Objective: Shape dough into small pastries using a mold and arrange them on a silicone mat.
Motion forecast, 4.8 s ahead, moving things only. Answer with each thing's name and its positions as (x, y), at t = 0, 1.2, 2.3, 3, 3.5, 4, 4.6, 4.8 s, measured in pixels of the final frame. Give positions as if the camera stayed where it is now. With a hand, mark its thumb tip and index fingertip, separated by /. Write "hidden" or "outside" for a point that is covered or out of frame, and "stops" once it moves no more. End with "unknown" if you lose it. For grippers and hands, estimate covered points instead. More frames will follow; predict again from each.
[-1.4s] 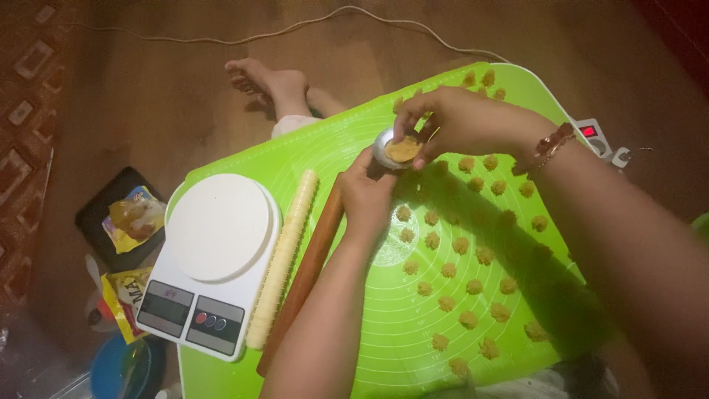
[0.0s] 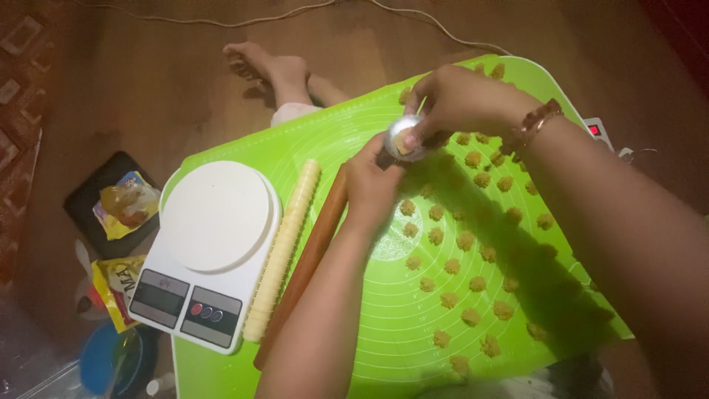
small round metal mold: (405, 139) (372, 142) (369, 142) (369, 141) (365, 133) (367, 124) (367, 119) (373, 117)
lump of yellow dough: (404, 143) hidden hidden hidden hidden (365, 124) (362, 120) (367, 116)
left hand: (413, 158)/(407, 130) (384, 156)/(386, 135) (375, 159)/(379, 129) (376, 161)/(383, 128) (389, 146)/(367, 114) (383, 142)/(366, 112) (374, 143)/(363, 110) (382, 134)/(368, 105)
right hand: (402, 149)/(409, 124) (394, 147)/(393, 131) (388, 150)/(394, 132) (390, 146)/(391, 136) (377, 129)/(383, 119) (386, 104)/(368, 110) (359, 123)/(367, 117) (373, 106)/(362, 113)

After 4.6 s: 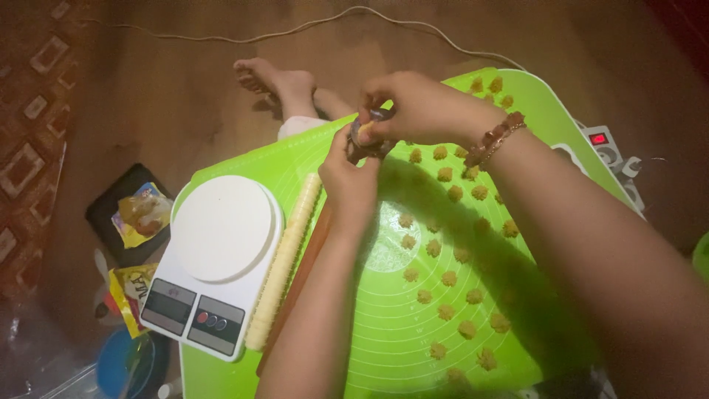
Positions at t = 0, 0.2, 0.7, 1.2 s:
small round metal mold: (370, 131) (376, 128) (376, 134) (391, 138)
lump of yellow dough: (364, 132) (370, 128) (383, 134) (395, 139)
left hand: (377, 153)/(367, 122) (386, 144)/(371, 117) (385, 139)/(370, 121) (394, 161)/(383, 127)
right hand: (361, 135)/(369, 129) (375, 119)/(365, 125) (380, 135)/(381, 132) (388, 142)/(389, 112)

